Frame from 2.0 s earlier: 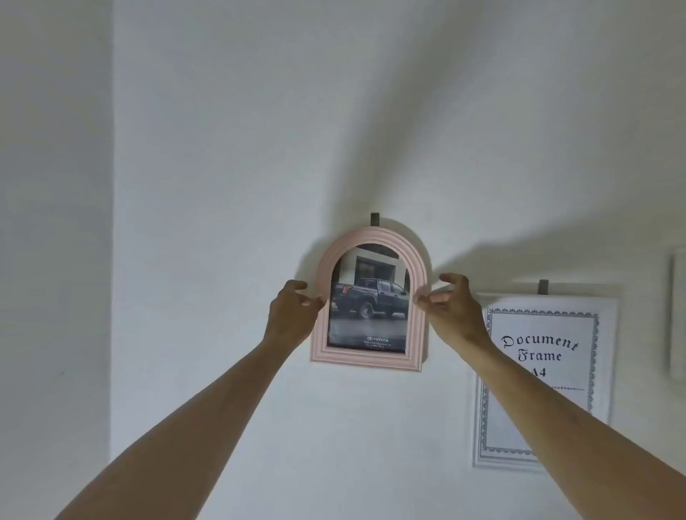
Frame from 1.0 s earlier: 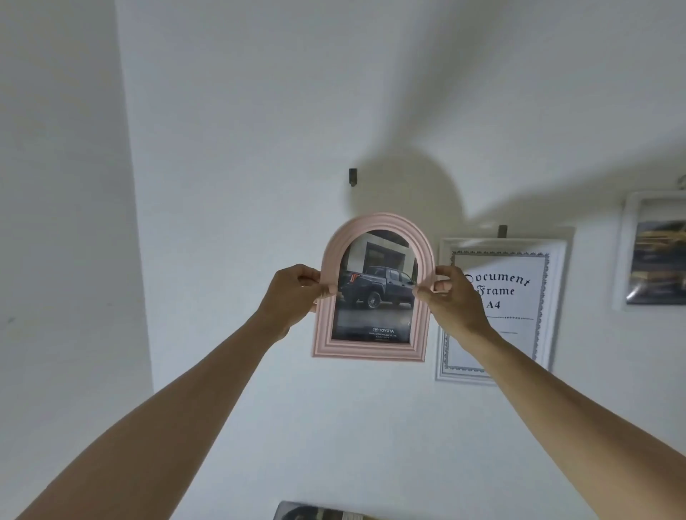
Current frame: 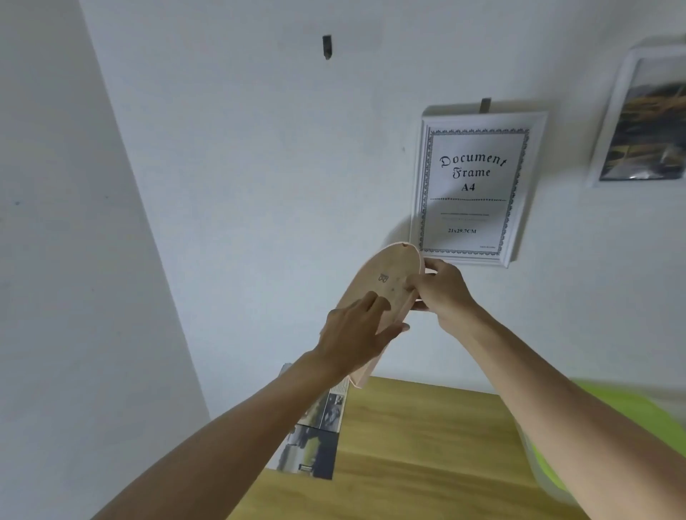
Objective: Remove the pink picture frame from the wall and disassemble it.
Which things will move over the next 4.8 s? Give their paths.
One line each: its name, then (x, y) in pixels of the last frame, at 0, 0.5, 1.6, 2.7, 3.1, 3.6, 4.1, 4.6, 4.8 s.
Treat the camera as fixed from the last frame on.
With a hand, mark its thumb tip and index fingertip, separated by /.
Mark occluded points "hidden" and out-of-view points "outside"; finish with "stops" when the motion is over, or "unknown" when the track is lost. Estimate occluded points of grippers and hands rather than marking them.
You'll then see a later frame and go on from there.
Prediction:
pink arched picture frame: (379, 311) (380, 331) (385, 398) (366, 388) (381, 405) (377, 416) (373, 421) (370, 417) (378, 421)
brown arched backing board: (381, 306) (380, 330) (385, 399) (365, 387) (381, 402) (393, 407) (429, 429) (469, 447) (473, 449)
arched dark truck picture with blank back: hidden hidden hidden hidden hidden (338, 406) (361, 416) (370, 415) (378, 420)
left hand: (405, 325)/(383, 306) (329, 310)/(329, 288) (342, 391)/(343, 346) (323, 394)/(312, 358) (337, 409)/(326, 379) (339, 432)/(335, 393) (337, 430)/(336, 396) (338, 424)/(333, 393) (347, 430)/(338, 398)
right hand: (409, 285)/(411, 264) (427, 306)/(418, 273) (414, 340)/(409, 317) (409, 377)/(415, 364) (422, 400)/(423, 405) (436, 420)/(429, 420) (475, 458)/(470, 423) (519, 472)/(514, 446) (515, 467)/(517, 450)

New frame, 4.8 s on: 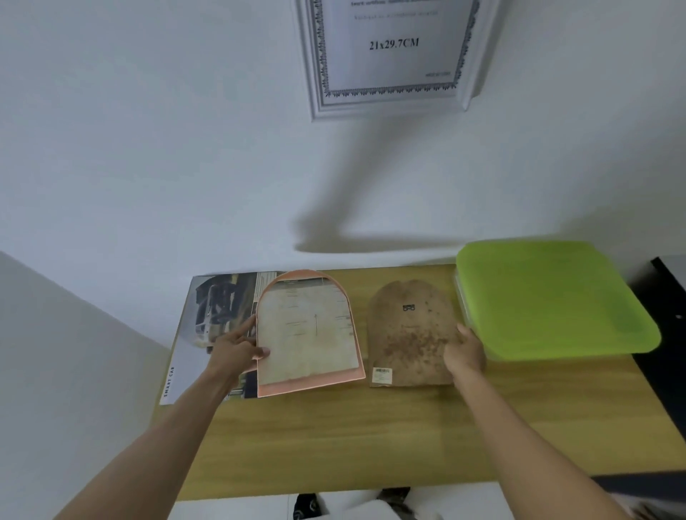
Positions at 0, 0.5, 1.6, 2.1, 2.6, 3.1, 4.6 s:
pink arched picture frame: (307, 335) (322, 334) (317, 351) stops
arched dark truck picture with blank back: (307, 332) (317, 335) (326, 346) (327, 345) (329, 339) (325, 352) (516, 414)
left hand: (268, 357)/(257, 318) (288, 357)/(273, 322) (291, 370)/(276, 355) (305, 379)/(278, 353) (299, 361)/(279, 342) (286, 379)/(271, 356) (493, 439)/(501, 433)
right hand: (454, 346)/(457, 326) (415, 349)/(426, 324) (361, 370)/(357, 350) (342, 374)/(354, 360) (341, 371)/(355, 359) (345, 361)/(360, 352) (590, 432)/(587, 415)

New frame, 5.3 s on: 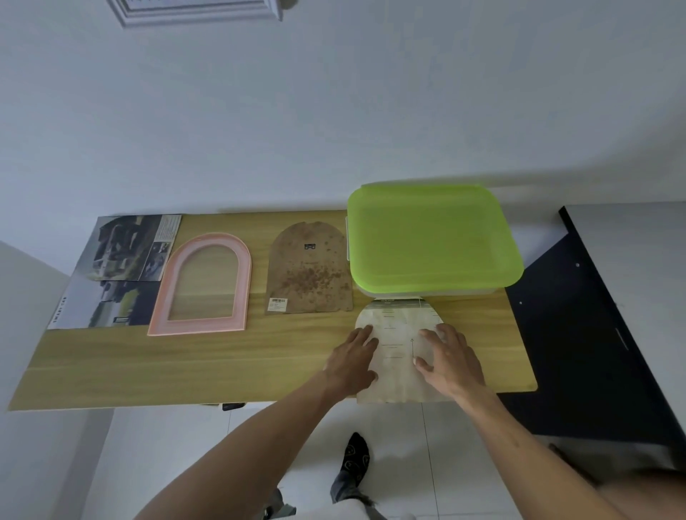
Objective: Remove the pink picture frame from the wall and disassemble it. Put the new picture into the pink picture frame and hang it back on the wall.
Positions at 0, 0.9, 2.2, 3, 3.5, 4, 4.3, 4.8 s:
arched silver truck picture with printed back: (129, 248) (129, 248) (113, 246) (47, 203) (100, 182) (171, 262) (181, 278) (177, 275)
left hand: (374, 373)/(374, 336) (224, 306)/(217, 283) (98, 276)/(98, 256) (38, 211)/(36, 196) (83, 202)/(77, 175) (147, 273)/(154, 241) (160, 293)/(160, 264) (168, 290)/(167, 272)
right hand: (415, 357)/(422, 331) (270, 304)/(276, 283) (115, 277)/(122, 260) (78, 197)/(70, 187) (164, 178)/(165, 161) (232, 267)/(232, 256) (233, 284)/(240, 272) (234, 281)/(246, 264)

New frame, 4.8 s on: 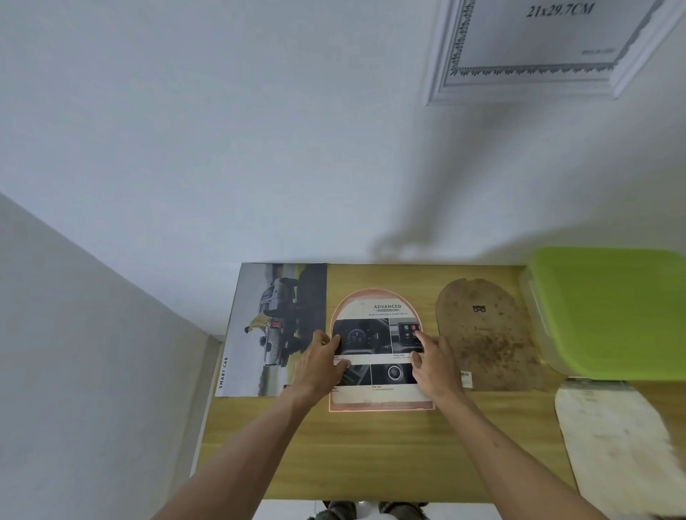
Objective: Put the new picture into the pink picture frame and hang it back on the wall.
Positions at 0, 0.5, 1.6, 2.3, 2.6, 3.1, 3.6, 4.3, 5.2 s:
brown arched backing board: (489, 336) (489, 336) (484, 340) (386, 338) (380, 346) (380, 349) (380, 356) (379, 358) (379, 361)
arched silver truck picture with printed back: (377, 351) (378, 350) (404, 387) (404, 387) hidden hidden hidden hidden hidden
left hand: (349, 359)/(337, 335) (348, 357)/(336, 331) (466, 359)/(455, 356) (347, 372)/(340, 347) (334, 386)/(338, 360) (329, 387)/(328, 364) (335, 396)/(334, 379) (339, 355)/(354, 318) (346, 368)/(367, 308)
right hand: (415, 350)/(420, 328) (414, 349)/(419, 327) (516, 372)/(532, 353) (431, 381)/(442, 350) (424, 391)/(435, 363) (422, 393)/(433, 367) (420, 399)/(431, 373) (417, 397)/(406, 326) (418, 393)/(385, 309)

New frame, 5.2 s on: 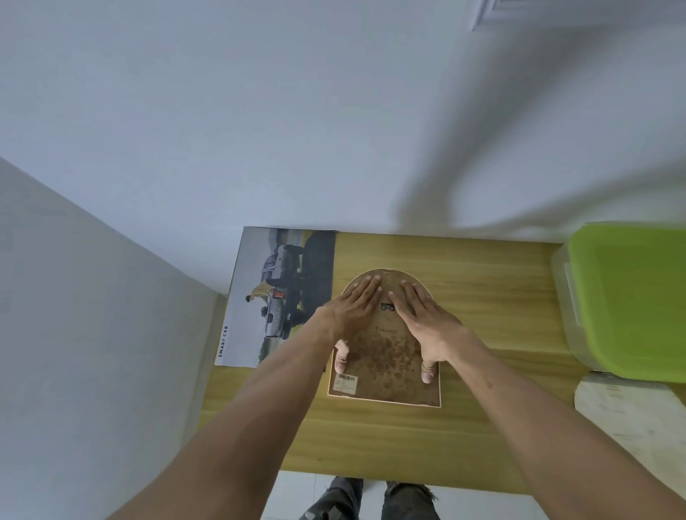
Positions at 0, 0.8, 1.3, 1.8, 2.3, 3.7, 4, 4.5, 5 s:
pink arched picture frame: (386, 340) (386, 344) (400, 328) (480, 337) outside hidden hidden hidden hidden
brown arched backing board: (386, 340) (386, 343) (400, 328) (486, 340) hidden hidden hidden hidden hidden
left hand: (350, 345)/(377, 284) (367, 358)/(352, 319) (369, 334)/(352, 301) (440, 344)/(465, 328) outside unknown
right hand: (426, 377)/(396, 286) (426, 354)/(433, 322) (443, 333)/(452, 311) (523, 309)/(517, 243) outside unknown

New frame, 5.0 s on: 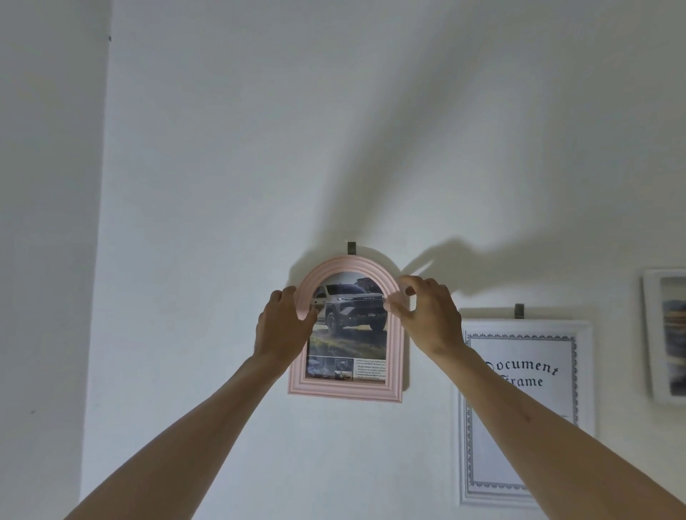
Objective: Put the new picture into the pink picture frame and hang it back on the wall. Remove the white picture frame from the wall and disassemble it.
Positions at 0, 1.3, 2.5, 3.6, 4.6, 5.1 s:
white A4 document frame: (525, 413) (528, 411) outside outside outside outside
left hand: (317, 305)/(297, 290) (478, 394)/(469, 383) outside outside outside outside
right hand: (390, 300)/(400, 287) (590, 397)/(590, 386) outside outside outside outside

